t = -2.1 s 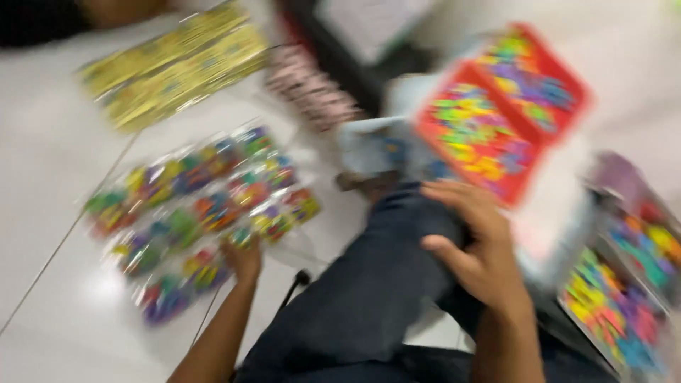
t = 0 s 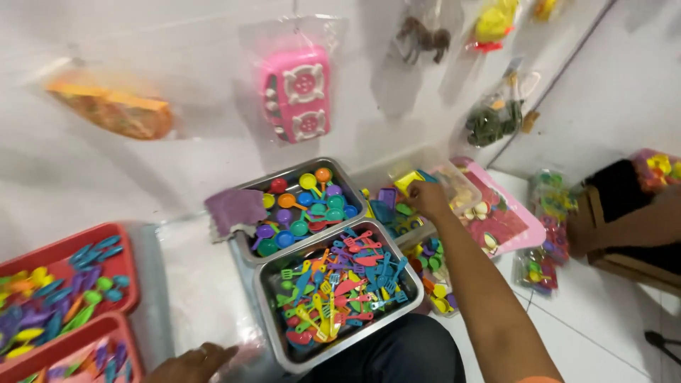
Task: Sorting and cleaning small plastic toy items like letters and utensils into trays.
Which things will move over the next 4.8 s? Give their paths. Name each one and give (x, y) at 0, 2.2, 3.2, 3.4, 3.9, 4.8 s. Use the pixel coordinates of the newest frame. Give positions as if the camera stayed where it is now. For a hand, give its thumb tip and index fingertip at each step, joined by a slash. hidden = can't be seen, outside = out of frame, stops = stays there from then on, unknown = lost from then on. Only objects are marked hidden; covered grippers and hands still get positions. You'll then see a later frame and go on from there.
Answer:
yellow toy stove with purple burners: (409, 183) hidden (114, 340) outside (112, 357) (96, 379)
purple cleaning cloth: (234, 211) (198, 312) (204, 315) (202, 327) (219, 290) (202, 320)
right hand: (405, 200)/(409, 195) (177, 356)/(177, 312) outside outside outside/(126, 381) outside

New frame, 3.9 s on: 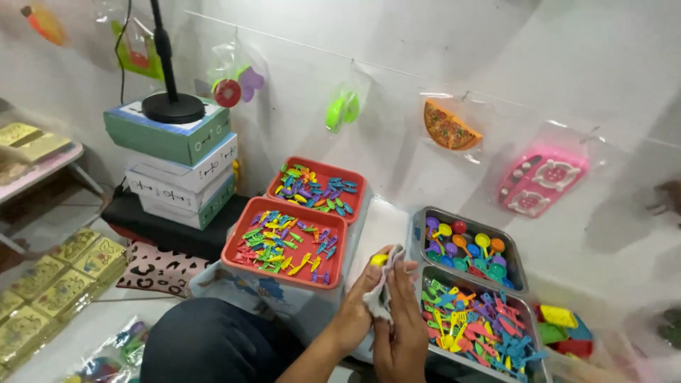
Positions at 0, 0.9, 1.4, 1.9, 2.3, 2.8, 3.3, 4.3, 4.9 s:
yellow toy stove with purple burners: (379, 261) (369, 265) (363, 268) (367, 273) (381, 278) (374, 276) (355, 273) (382, 292) (352, 280)
purple cleaning cloth: (384, 282) (364, 293) (372, 301) (379, 299) (394, 300) (390, 316) (367, 324) (404, 317) (375, 336)
left hand: (370, 264)/(392, 245) (342, 266)/(386, 257) (338, 264)/(389, 253) (351, 260)/(390, 255) (372, 269)/(398, 271) (353, 261)/(390, 251) (323, 252)/(364, 239) (367, 269)/(402, 261) (329, 253)/(368, 243)
right hand: (378, 322)/(382, 278) (364, 332)/(360, 284) (376, 331)/(368, 289) (380, 326)/(376, 290) (388, 324)/(388, 285) (383, 331)/(376, 299) (357, 336)/(357, 314) (390, 329)/(396, 290) (371, 349)/(363, 310)

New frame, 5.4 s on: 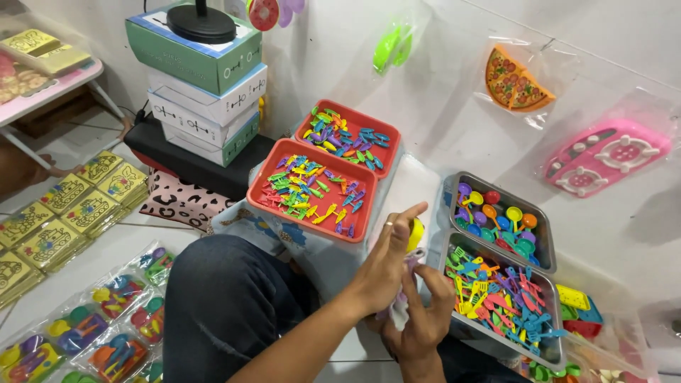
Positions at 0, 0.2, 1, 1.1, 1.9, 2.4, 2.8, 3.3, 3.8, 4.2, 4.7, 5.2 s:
yellow toy stove with purple burners: (415, 234) (425, 247) (406, 264) (403, 263) (401, 242) (397, 247) (412, 259) (433, 256) (402, 256) (422, 238) (413, 238) (405, 237)
purple cleaning cloth: (406, 285) (407, 294) (434, 266) (429, 263) (420, 291) (411, 290) (430, 283) (428, 291) (474, 271) (430, 262) (437, 270) (407, 268)
left hand: (397, 226)/(425, 207) (415, 237)/(439, 231) (404, 218)/(433, 234) (394, 216)/(426, 230) (354, 215)/(385, 213) (365, 222)/(387, 219) (384, 224)/(414, 223) (425, 241)/(453, 244) (404, 223)/(423, 224) (409, 228)/(438, 230) (428, 251)/(446, 251) (404, 227)/(431, 220)
right hand: (380, 296)/(400, 269) (384, 296)/(406, 266) (425, 278)/(432, 252) (423, 280)/(427, 253) (403, 291)/(423, 278) (406, 289)/(415, 281) (426, 285)/(434, 276) (419, 292)/(431, 281) (482, 271)/(491, 274) (416, 285)/(424, 269) (430, 281)/(444, 272) (398, 289)/(401, 273)

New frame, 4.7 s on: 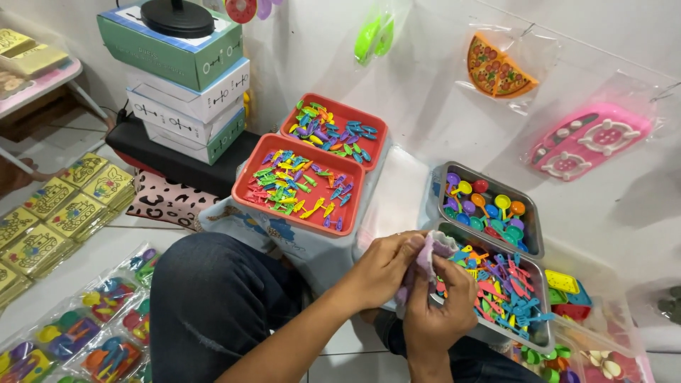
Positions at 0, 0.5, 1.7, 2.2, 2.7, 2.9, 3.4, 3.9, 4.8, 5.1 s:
yellow toy stove with purple burners: (406, 228) (398, 228) (406, 191) (398, 194) stops
purple cleaning cloth: (428, 260) (398, 258) (483, 268) (426, 288) (372, 240) (372, 244) (355, 244) (403, 248) (379, 218) (387, 228)
small green toy pot: hidden hidden hidden hidden hidden hidden hidden (478, 277) (404, 224) (413, 223)
left hand: (419, 240)/(436, 240) (394, 218)/(421, 209) (413, 198)/(415, 176) (420, 295)/(425, 264) (371, 231)/(377, 217) (370, 231)/(379, 226) (346, 240)/(350, 224) (396, 257)/(401, 268) (375, 217)/(388, 240) (393, 242)/(389, 242)
right hand: (422, 270)/(435, 260) (390, 280)/(392, 264) (493, 264)/(506, 255) (445, 285)/(463, 254) (591, 375)/(598, 363) outside outside (486, 302)/(493, 269) (390, 239)/(408, 212) (405, 237)/(411, 217)

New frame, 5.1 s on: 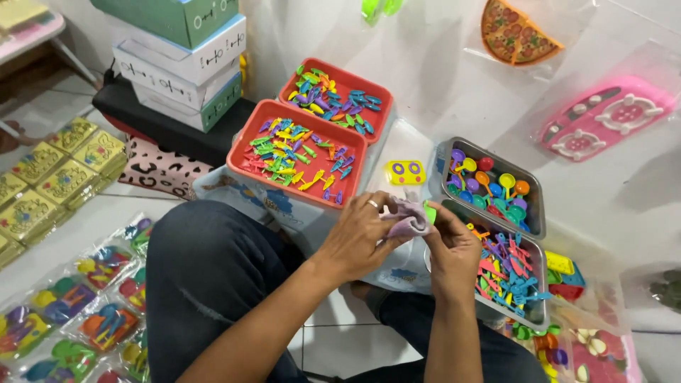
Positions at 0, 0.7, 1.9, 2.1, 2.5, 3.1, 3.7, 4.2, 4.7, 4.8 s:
purple cleaning cloth: (404, 217) (394, 209) (394, 223) (394, 216) (386, 220) (386, 223) (387, 216) (387, 218) (395, 212) (378, 198)
small green toy pot: (430, 213) (440, 224) (409, 239) (422, 224) (421, 231) (415, 233) (418, 229) (418, 219) (416, 230) (425, 217)
left hand: (411, 234)/(404, 232) (395, 207)/(387, 243) (388, 217)/(400, 236) (399, 228)/(407, 234) (399, 232)/(391, 224) (404, 239)/(398, 231) (402, 232)/(393, 222) (407, 226)/(393, 225) (390, 223)/(393, 216) (381, 211)/(382, 206)
right hand: (420, 227)/(427, 206) (420, 233)/(445, 206) (392, 252)/(405, 223) (399, 237)/(412, 215) (402, 244)/(414, 217) (406, 244)/(411, 221) (403, 241)/(409, 213) (409, 229)/(411, 208) (420, 224)/(412, 210) (438, 209)/(431, 200)

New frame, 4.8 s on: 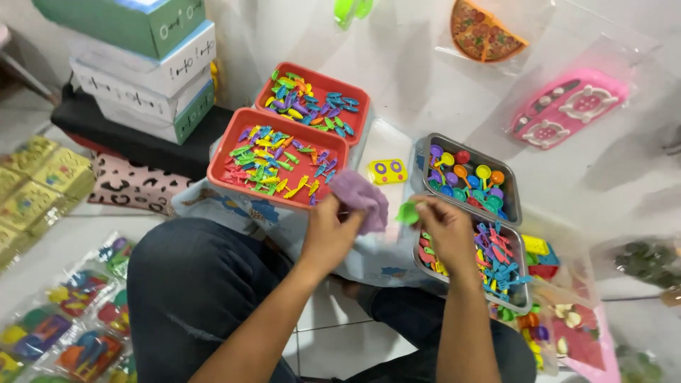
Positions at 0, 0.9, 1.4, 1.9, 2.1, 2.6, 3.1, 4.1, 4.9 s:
purple cleaning cloth: (360, 199) (356, 207) (369, 216) (370, 203) (370, 186) (374, 199) (372, 210) (362, 204) (383, 220)
small green toy pot: (408, 214) (391, 150) stops
small purple toy pan: (451, 179) (451, 179) (480, 180) (513, 154) (475, 187) (444, 211) (441, 210) hidden (425, 218)
left hand: (364, 212)/(365, 206) (344, 202)/(350, 204) (356, 209)/(367, 216) (363, 210)/(370, 225) (371, 210)/(376, 215) (367, 230)/(380, 221) (381, 215)/(378, 211) (363, 204)/(366, 208) (380, 226)/(383, 225)
right hand: (420, 205)/(413, 197) (470, 178)/(474, 175) (462, 196)/(465, 178) (492, 164)/(491, 149) (443, 189)/(435, 160) (403, 217)/(396, 199) (399, 217)/(398, 210) (382, 225)/(380, 222) (394, 222)/(398, 210)

